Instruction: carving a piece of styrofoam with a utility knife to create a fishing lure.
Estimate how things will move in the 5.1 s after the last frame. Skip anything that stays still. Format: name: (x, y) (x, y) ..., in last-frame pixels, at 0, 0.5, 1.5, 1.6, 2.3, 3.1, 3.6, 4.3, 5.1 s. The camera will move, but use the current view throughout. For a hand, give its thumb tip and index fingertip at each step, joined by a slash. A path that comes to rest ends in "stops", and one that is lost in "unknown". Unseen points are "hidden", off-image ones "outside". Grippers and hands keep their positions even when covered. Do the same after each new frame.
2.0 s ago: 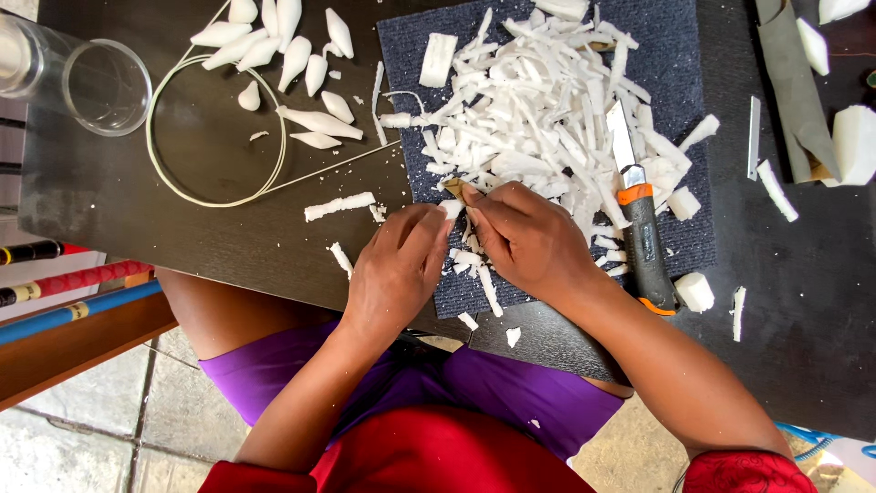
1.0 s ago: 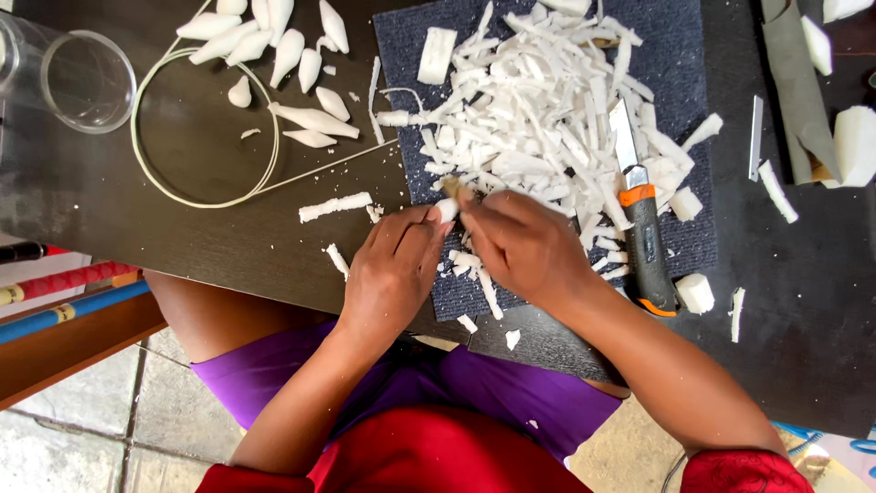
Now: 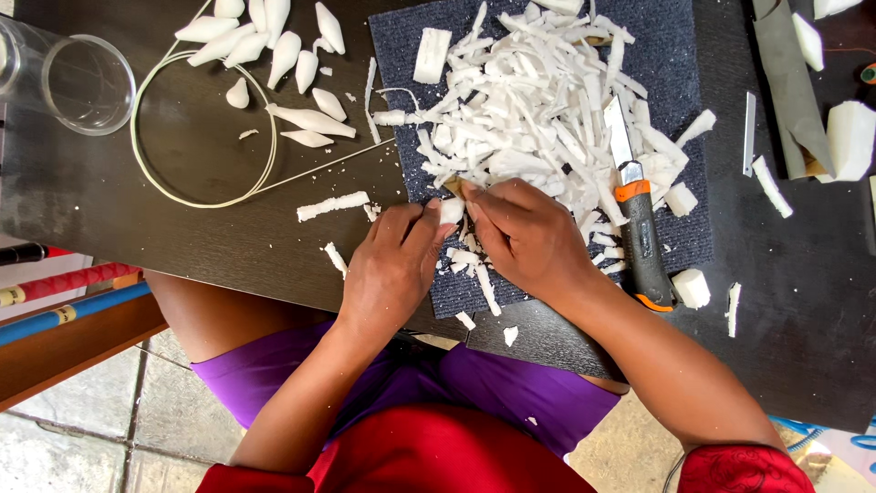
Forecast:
small folded piece of sandpaper: (458, 188) (458, 186) (449, 201) (457, 187) (446, 203) (456, 202) (447, 208) (476, 174) (454, 198)
right hand: (477, 212)/(462, 203) (476, 219)/(466, 217) (475, 218)/(463, 220) (475, 215)/(470, 220) (469, 222)/(467, 220) (476, 216)/(466, 217) (474, 227)/(465, 227) (497, 191)/(485, 180) (476, 217)/(463, 208)

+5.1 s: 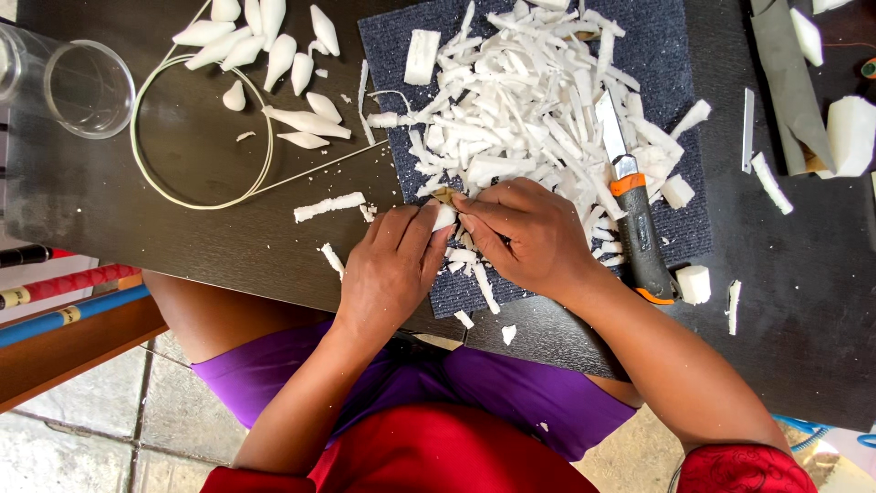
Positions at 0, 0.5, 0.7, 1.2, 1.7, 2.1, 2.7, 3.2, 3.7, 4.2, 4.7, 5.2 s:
tapered white styrofoam lure body: (443, 218) (444, 213) (444, 218) (446, 217) (442, 223) (445, 221) (437, 220) (432, 223) (404, 216) (420, 214) (445, 212) (441, 211)
small folded piece of sandpaper: (446, 196) (448, 189) (448, 198) (448, 191) (443, 204) (451, 200) (480, 176) (485, 177) (481, 181) (480, 183) (467, 190) (454, 196)
left hand: (446, 228)/(435, 206) (442, 229)/(434, 210) (442, 231)/(434, 212) (443, 231)/(434, 215) (444, 233)/(433, 216) (444, 234)/(434, 217) (439, 237)/(429, 210) (426, 238)/(425, 209) (402, 235)/(395, 201) (423, 234)/(409, 213) (449, 226)/(441, 208) (442, 224)/(436, 211)
right hand: (468, 215)/(456, 206) (472, 215)/(462, 220) (469, 215)/(462, 221) (466, 211)/(462, 216) (469, 218)/(462, 220) (465, 217)/(461, 214) (510, 197)/(494, 175) (514, 198)/(500, 179) (510, 202)/(499, 181) (499, 210)/(494, 177) (489, 217)/(474, 189) (470, 225)/(458, 209)

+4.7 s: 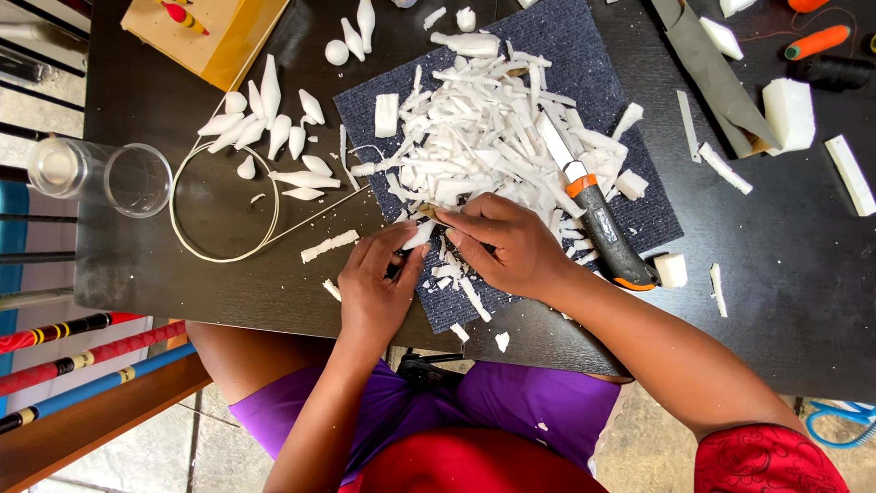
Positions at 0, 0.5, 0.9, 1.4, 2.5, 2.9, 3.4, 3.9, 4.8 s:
right hand: (455, 232)/(437, 210) (442, 242)/(430, 230) (440, 240)/(434, 235) (445, 241)/(441, 242) (460, 218)/(445, 190) (450, 244)/(431, 223) (447, 246)/(434, 235) (445, 239)/(439, 237) (440, 238)/(432, 230)

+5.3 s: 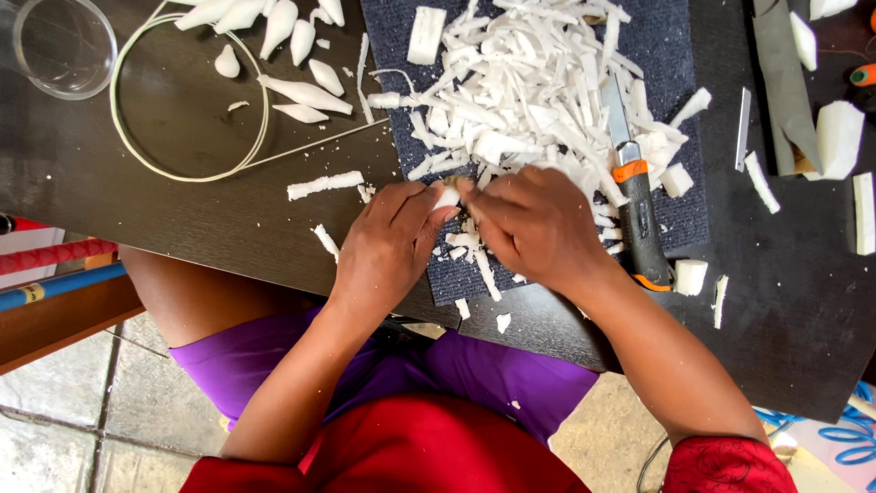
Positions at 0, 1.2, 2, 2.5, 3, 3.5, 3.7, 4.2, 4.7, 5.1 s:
tapered white styrofoam lure body: (446, 199) (446, 201) (448, 200) (452, 206) (448, 210) (444, 205) (442, 205) (438, 206) (437, 203) (411, 182)
small folded piece of sandpaper: (458, 183) (463, 183) (478, 175) (481, 184) (487, 179) (495, 173) (501, 173) (512, 189) (526, 191) (470, 240)
left hand: (448, 211)/(438, 191) (449, 210)/(439, 189) (445, 215)/(440, 188) (450, 225)/(447, 200) (452, 224)/(441, 198) (439, 217)/(439, 189) (440, 217)/(440, 188) (443, 219)/(436, 187) (443, 222)/(436, 196) (415, 199)/(398, 173)
right hand: (476, 206)/(469, 204) (477, 206)/(463, 195) (496, 192)/(479, 164) (492, 199)/(478, 171) (498, 194)/(481, 171) (517, 192)/(490, 166) (513, 198)/(497, 155) (508, 196)/(517, 191) (508, 198)/(537, 197) (471, 246)/(468, 215)

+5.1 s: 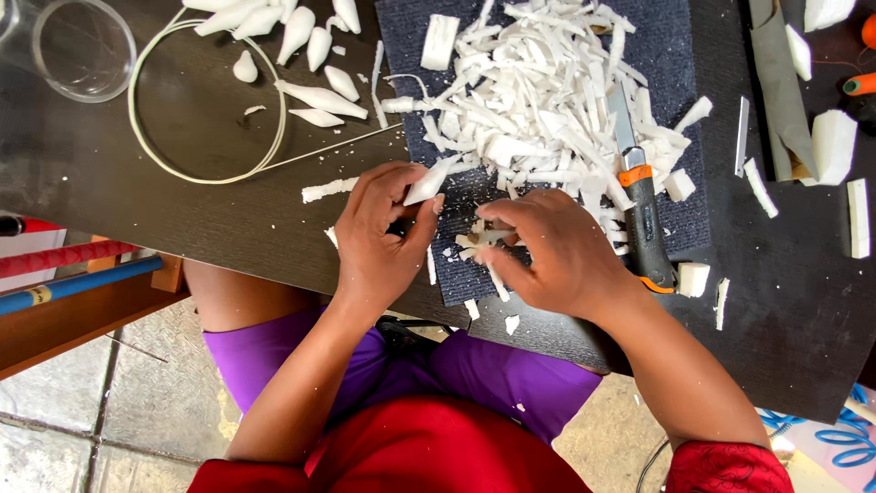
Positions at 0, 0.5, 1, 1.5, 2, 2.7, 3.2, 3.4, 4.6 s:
tapered white styrofoam lure body: (428, 182) (424, 187) (424, 187) (415, 182) (433, 190) (462, 204) stops
small folded piece of sandpaper: (486, 238) (475, 240) (559, 185) (446, 245) (579, 225) (591, 233) (490, 321) (621, 229) (574, 291)
small white styrofoam chip: (512, 323) (512, 323) (512, 323) (512, 323) (512, 323) (512, 323) (512, 323) (512, 323) (578, 269)
left hand: (432, 199)/(416, 172) (430, 198)/(414, 175) (430, 201)/(415, 176) (417, 198)/(400, 170) (437, 204)/(420, 179) (462, 217)/(454, 190) (463, 214)/(456, 188) (464, 215)/(455, 190) (468, 213)/(462, 189)
right hand: (487, 245)/(484, 214) (478, 233)/(474, 221) (543, 187)/(544, 154) (456, 231)/(450, 232) (567, 214)/(567, 191) (585, 224)/(568, 206) (487, 308)/(492, 299) (588, 224)/(598, 213) (585, 283)/(583, 279)

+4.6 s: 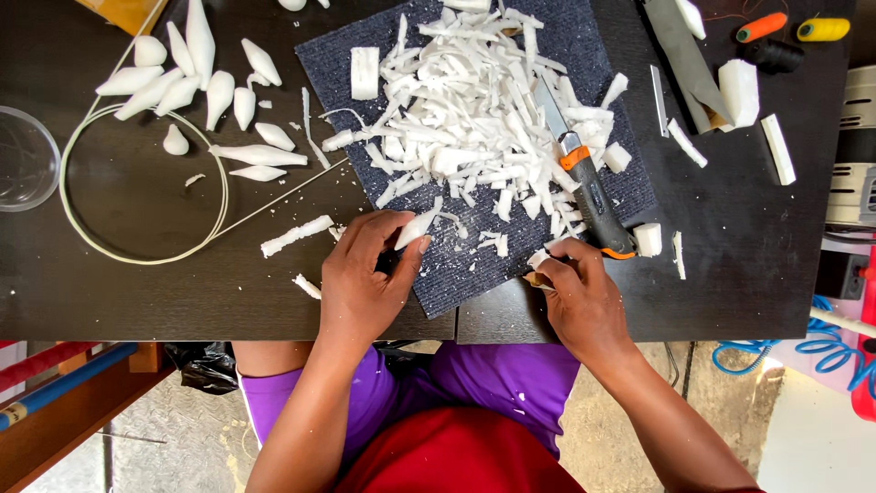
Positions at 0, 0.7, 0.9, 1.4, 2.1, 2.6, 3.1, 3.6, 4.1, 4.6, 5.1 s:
small folded piece of sandpaper: (539, 281) (588, 135) (510, 205) (446, 225) (441, 222) (437, 228) (434, 227) (437, 219) (448, 206) (434, 221) (429, 228)
small white styrofoam chip: (538, 259) (577, 121) hidden hidden hidden hidden hidden hidden hidden hidden hidden
left hand: (419, 236)/(408, 216) (420, 249)/(414, 231) (425, 255)/(409, 233) (426, 254)/(412, 233) (422, 252)/(415, 239) (422, 251)/(415, 246) (420, 249)/(414, 246) (421, 249)/(414, 248) (420, 247)/(413, 245) (420, 248)/(414, 249) (417, 243)/(417, 254)
right hand: (548, 270)/(544, 268) (583, 144)/(586, 127) (503, 210)/(505, 170) (465, 233)/(453, 244) (449, 250)/(427, 225) (447, 250)/(430, 235) (445, 255)/(427, 235) (446, 249)/(429, 235) (464, 231)/(441, 211) (445, 244)/(428, 231) (447, 244)/(424, 235)

